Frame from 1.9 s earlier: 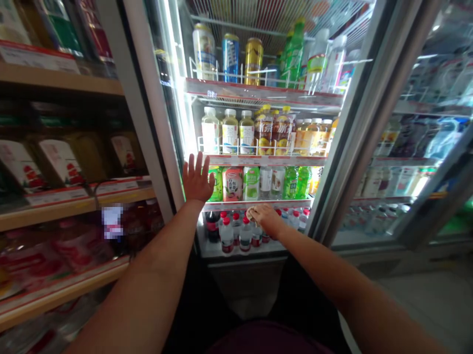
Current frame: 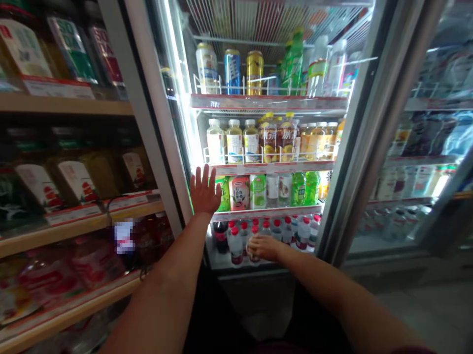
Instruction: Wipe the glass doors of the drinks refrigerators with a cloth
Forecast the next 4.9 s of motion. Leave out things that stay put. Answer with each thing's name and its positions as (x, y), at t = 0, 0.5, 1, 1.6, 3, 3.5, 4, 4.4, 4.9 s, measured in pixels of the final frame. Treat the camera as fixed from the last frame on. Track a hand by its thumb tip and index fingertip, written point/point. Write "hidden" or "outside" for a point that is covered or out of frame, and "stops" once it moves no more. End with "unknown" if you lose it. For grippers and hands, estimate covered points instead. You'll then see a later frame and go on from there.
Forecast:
beige cleaning cloth: (253, 250) (244, 206) (257, 139) (273, 72) (234, 120) (230, 147) (232, 178) (232, 193) (231, 214)
right hand: (252, 253)/(249, 253) (248, 212)/(239, 210) (261, 145)/(252, 134) (272, 85)/(271, 60) (234, 139)/(229, 115) (232, 164)/(226, 143) (232, 191)/(222, 177) (234, 206)/(222, 194) (239, 223)/(224, 217)

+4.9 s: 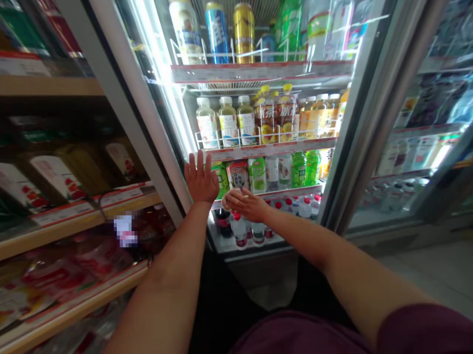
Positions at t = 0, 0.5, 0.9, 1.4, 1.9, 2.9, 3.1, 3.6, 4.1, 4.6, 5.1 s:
beige cleaning cloth: (231, 201) (235, 223) (248, 236) (259, 235) (265, 220) (256, 179) (255, 167) (250, 129) (247, 104) (247, 79) (251, 46)
right hand: (240, 208)/(224, 204) (249, 226)/(231, 227) (255, 239)/(244, 242) (261, 241)/(256, 240) (273, 225)/(265, 231) (268, 183)/(253, 189) (267, 172)/(250, 176) (261, 137)/(240, 129) (258, 116)/(238, 101) (256, 92)/(238, 70) (252, 57)/(242, 36)

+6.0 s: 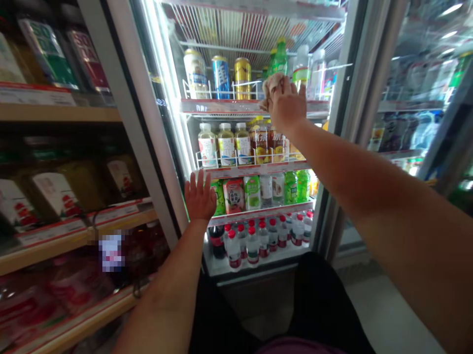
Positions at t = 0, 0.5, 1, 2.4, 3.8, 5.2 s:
beige cleaning cloth: (273, 90) (274, 125) (273, 158) (277, 231) (291, 203) (289, 144)
left hand: (214, 189)/(210, 173) (214, 199)/(210, 183) (225, 197)/(224, 182) (248, 185)/(252, 171) stops
right hand: (271, 100)/(278, 81) (273, 134)/(276, 116) (274, 166)/(272, 151) (285, 238)/(272, 232) (300, 202)/(284, 203) (295, 151)/(281, 143)

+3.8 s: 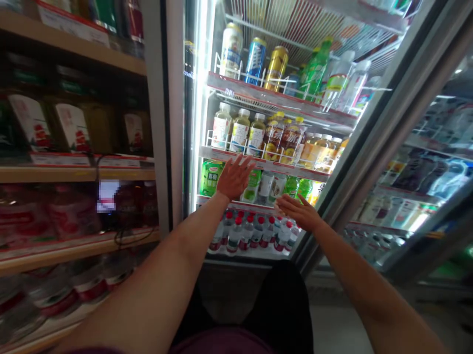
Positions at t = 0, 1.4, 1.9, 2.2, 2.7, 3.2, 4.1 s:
beige cleaning cloth: (283, 206) (300, 148) (317, 106) (331, 84) (338, 79) (340, 100) (319, 177)
right hand: (292, 209)/(277, 205) (303, 157)/(292, 144) (317, 119)/(314, 97) (329, 97)/(331, 76) (329, 88)/(344, 67) (325, 103)/(351, 93) (306, 178)/(325, 171)

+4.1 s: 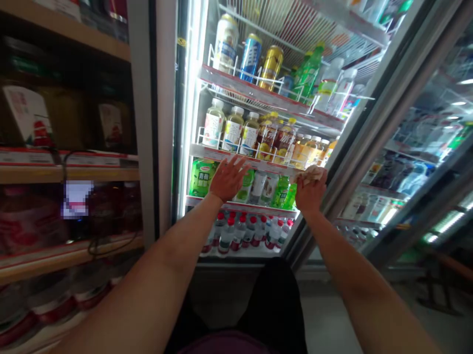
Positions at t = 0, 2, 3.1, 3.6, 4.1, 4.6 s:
beige cleaning cloth: (311, 177) hidden (267, 197) (271, 190) (294, 157) (289, 162)

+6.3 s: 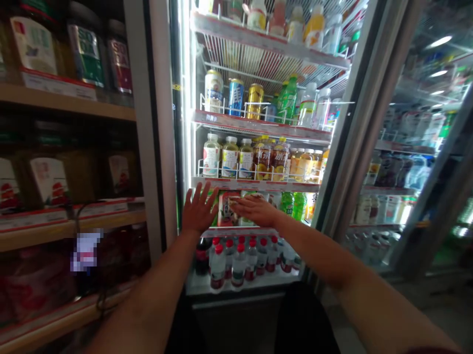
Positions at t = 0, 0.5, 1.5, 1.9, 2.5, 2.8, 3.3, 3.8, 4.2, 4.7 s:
beige cleaning cloth: (240, 206) (249, 162) (247, 148) (263, 127) (263, 99) (234, 98) (207, 122) (200, 162) (200, 184) (202, 211)
right hand: (244, 213)/(229, 211) (251, 172)/(239, 159) (296, 170)/(301, 156) (301, 174)/(306, 160) (302, 176)/(306, 161) stops

